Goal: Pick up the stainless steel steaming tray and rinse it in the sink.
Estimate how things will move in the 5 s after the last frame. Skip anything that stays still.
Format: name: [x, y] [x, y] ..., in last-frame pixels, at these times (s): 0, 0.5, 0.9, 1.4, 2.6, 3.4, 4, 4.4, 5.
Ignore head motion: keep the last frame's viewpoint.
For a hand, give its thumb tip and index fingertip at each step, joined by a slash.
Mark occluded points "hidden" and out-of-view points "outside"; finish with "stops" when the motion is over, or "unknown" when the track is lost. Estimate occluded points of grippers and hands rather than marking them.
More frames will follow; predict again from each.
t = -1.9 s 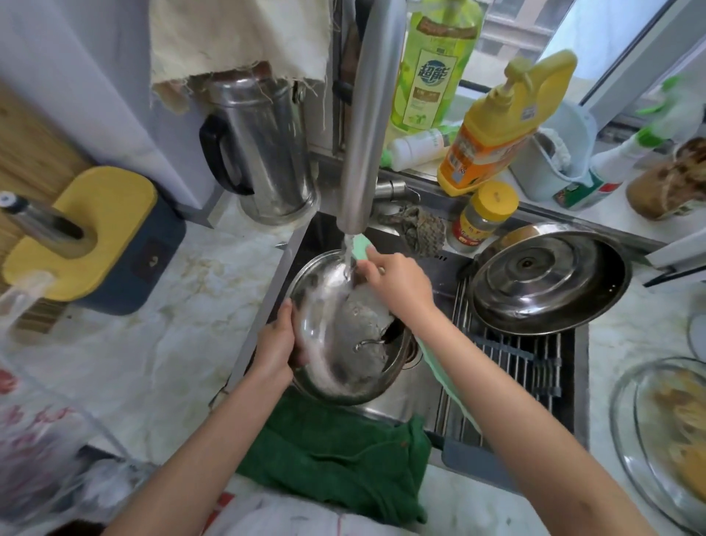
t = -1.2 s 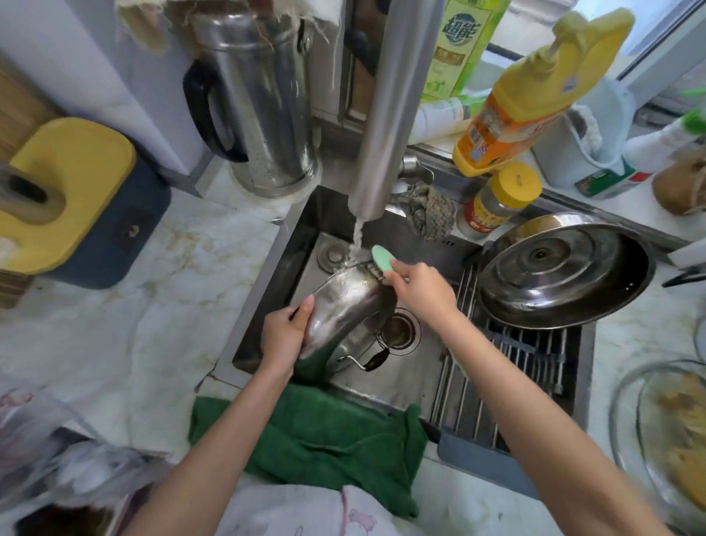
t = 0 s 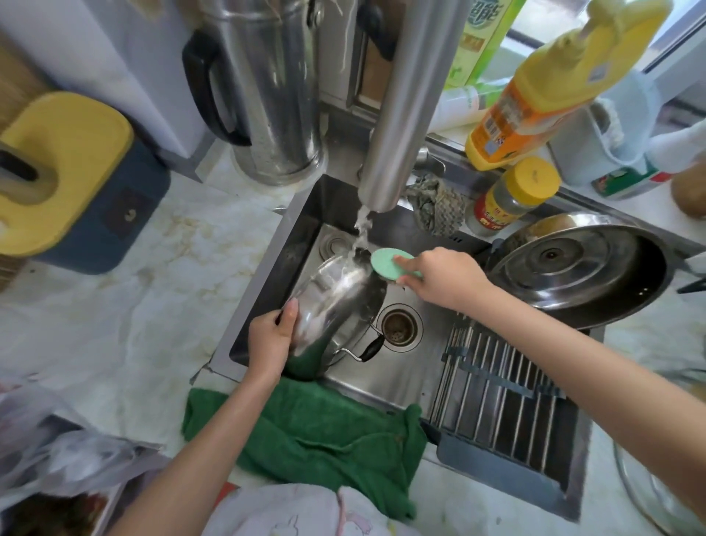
steel and glass pot lid with black handle: [335, 315] [340, 317] [337, 317] [338, 319] [323, 300] [331, 317] [349, 324] [357, 320] [342, 321]
mint green long-handled dish brush: [404, 269] [402, 266] [389, 283] [388, 287] [445, 352] [354, 284] [374, 280] [401, 264] [410, 317]
left hand: [294, 297]/[291, 334] [302, 302]/[286, 337] [303, 302]/[287, 337] [303, 303]/[286, 339] [318, 271]/[329, 272] [297, 281]/[308, 315] [322, 291]/[314, 326] [325, 295]/[317, 330] [346, 247]/[350, 269]
right hand: [395, 271]/[387, 247] [392, 267]/[384, 241] [382, 282]/[368, 253] [383, 286]/[369, 257] [413, 275]/[421, 258] [343, 285]/[341, 256] [368, 282]/[359, 259] [391, 260]/[388, 245] [366, 271]/[365, 248]

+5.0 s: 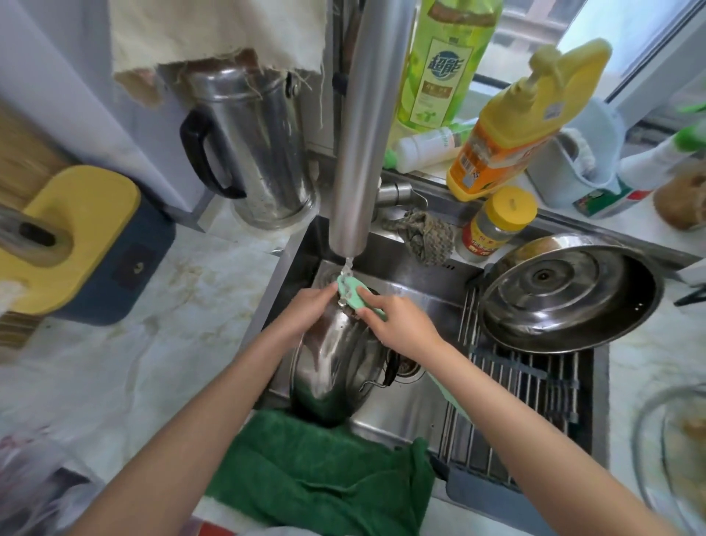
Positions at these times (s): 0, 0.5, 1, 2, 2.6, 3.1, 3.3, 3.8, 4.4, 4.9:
steel and glass pot lid with black handle: [340, 356] [343, 341] [350, 356] [346, 359] [342, 363] [346, 361] [344, 362] [342, 360] [340, 356] [336, 344]
mint green long-handled dish brush: [406, 348] [391, 292] [469, 348] [467, 343] [457, 355] [472, 349] [464, 353] [454, 362] [386, 314] [351, 365]
left hand: [339, 283]/[346, 304] [326, 297]/[316, 329] [326, 304]/[327, 340] [322, 296]/[323, 335] [325, 296]/[328, 335] [326, 296]/[325, 335] [324, 296]/[325, 335] [319, 294]/[322, 331] [316, 291]/[316, 328] [301, 287]/[311, 306]
right hand: [360, 305]/[359, 283] [383, 292]/[381, 273] [373, 308]/[370, 284] [369, 304]/[365, 275] [358, 321]/[350, 286] [372, 312]/[367, 279] [361, 323]/[354, 291] [359, 326]/[351, 293] [375, 305]/[381, 286] [329, 362]/[334, 331]

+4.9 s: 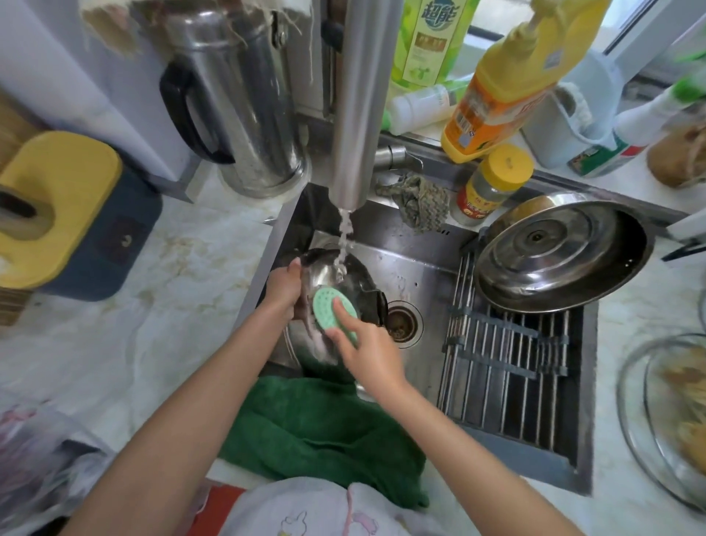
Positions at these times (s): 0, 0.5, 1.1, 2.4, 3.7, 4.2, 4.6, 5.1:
steel and glass pot lid with black handle: [334, 312] [348, 321] [338, 302] [415, 288] [334, 280] [346, 298] [348, 294] [337, 289]
mint green long-handled dish brush: [351, 329] [366, 273] [445, 359] [557, 275] [414, 223] [382, 239] [356, 281] [441, 317]
left hand: [296, 257]/[308, 275] [322, 267]/[340, 279] [274, 263]/[291, 271] [335, 254]/[344, 250] [297, 214]/[311, 250] [296, 229]/[321, 249] [293, 229]/[325, 250] [265, 240]/[295, 265]
right hand: [329, 327]/[332, 298] [351, 276]/[358, 250] [421, 304]/[423, 306] [510, 251]/[485, 261] [409, 211]/[422, 194] [370, 237]/[375, 211] [334, 286]/[336, 247] [423, 240]/[417, 263]

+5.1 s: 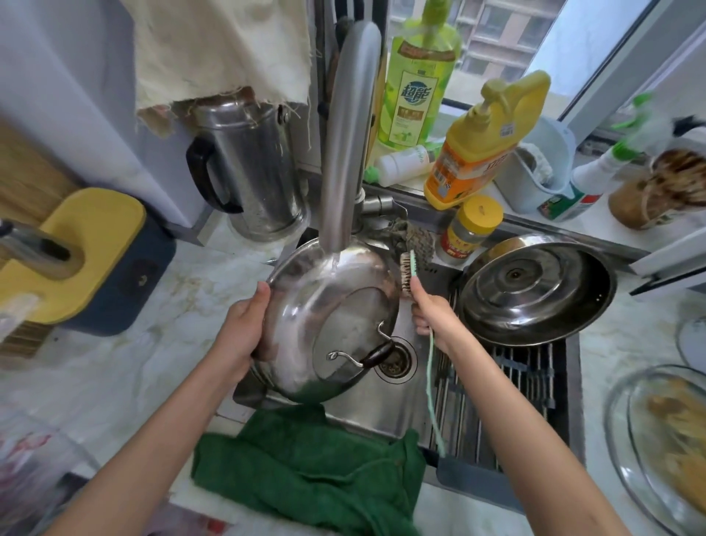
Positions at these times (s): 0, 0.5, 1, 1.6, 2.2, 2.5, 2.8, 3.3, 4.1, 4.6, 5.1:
steel and glass pot lid with black handle: [329, 320] [348, 316] [344, 309] [341, 320] [349, 330] [347, 328] [347, 329] [341, 336] [344, 345] [357, 354] [372, 324]
mint green long-handled dish brush: [428, 348] [437, 320] [415, 261] [462, 319] [384, 283] [339, 297] [402, 407] [394, 375] [391, 412] [406, 340] [474, 366]
left hand: [266, 277]/[292, 300] [295, 279]/[291, 331] [317, 257]/[325, 297] [303, 241]/[361, 298] [298, 265]/[328, 290] [294, 272]/[323, 289] [281, 275]/[319, 293] [289, 276]/[324, 298] [278, 280]/[315, 301] [308, 281]/[338, 305] [300, 252]/[330, 277]
right hand: [409, 278]/[405, 299] [418, 268]/[422, 274] [413, 254]/[413, 232] [383, 263]/[382, 233] [376, 280]/[373, 252] [333, 299]/[337, 278] [343, 305]/[345, 273] [362, 269]/[371, 260] [325, 307]/[329, 279] [350, 245]/[361, 250] [435, 280]/[422, 296]

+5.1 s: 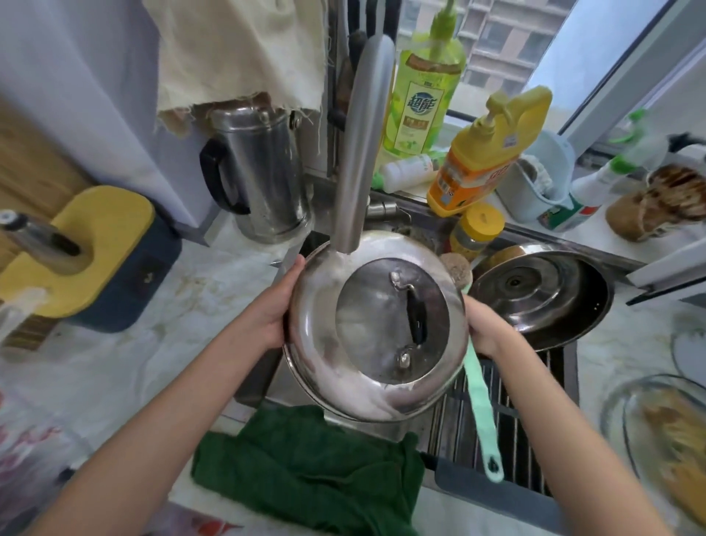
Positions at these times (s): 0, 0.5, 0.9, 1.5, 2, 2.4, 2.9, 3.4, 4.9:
steel and glass pot lid with black handle: [375, 326] [394, 332] [402, 342] [400, 339] [396, 338] [396, 338] [397, 340] [392, 338] [390, 334]
mint green long-handled dish brush: [474, 370] [487, 386] [498, 399] [495, 396] [490, 393] [490, 394] [492, 396] [487, 392] [485, 390]
left hand: [307, 253]/[335, 279] [343, 278]/[341, 275] [354, 279]/[347, 286] [344, 274]/[346, 282] [344, 273]/[342, 277] [346, 270]/[342, 278] [347, 279]/[342, 284] [349, 273]/[342, 282] [334, 271]/[336, 283]
right hand: [437, 285]/[424, 300] [476, 290]/[460, 298] [485, 300]/[472, 303] [483, 299]/[469, 305] [477, 294]/[463, 301] [477, 295]/[463, 299] [480, 300]/[467, 306] [473, 295]/[452, 301] [471, 287]/[456, 292]

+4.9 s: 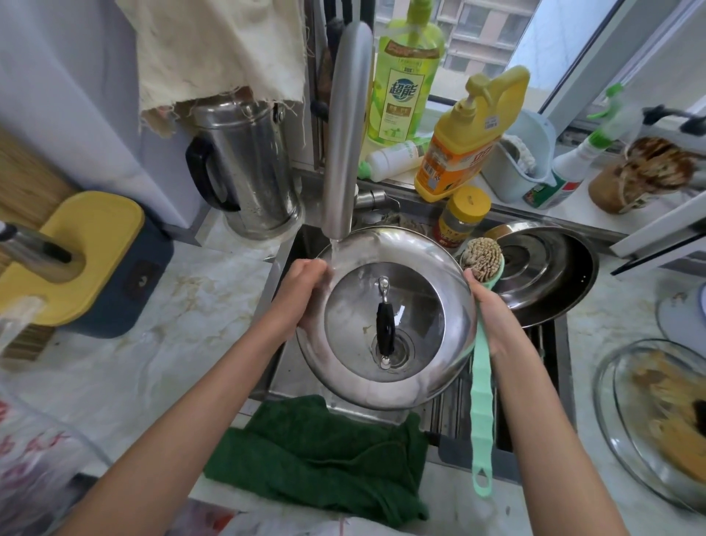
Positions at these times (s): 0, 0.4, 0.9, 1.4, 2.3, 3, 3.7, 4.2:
steel and glass pot lid with black handle: [386, 318] [383, 319] [402, 320] [395, 328] [388, 318] [383, 308] [394, 282] [376, 289]
mint green long-handled dish brush: [481, 365] [459, 386] [472, 394] [482, 399] [459, 387] [453, 382] [440, 344] [403, 342]
left hand: [328, 261]/[330, 272] [337, 254]/[345, 231] [381, 264]/[359, 237] [376, 242]/[358, 257] [352, 276]/[349, 239] [353, 271]/[350, 235] [354, 284]/[361, 250] [376, 322]/[364, 275]
right hand: [462, 268]/[448, 273] [465, 286]/[447, 293] [490, 300]/[463, 301] [477, 305]/[459, 305] [463, 307]/[439, 308] [456, 304]/[436, 302] [468, 295]/[445, 293] [449, 290]/[428, 296]

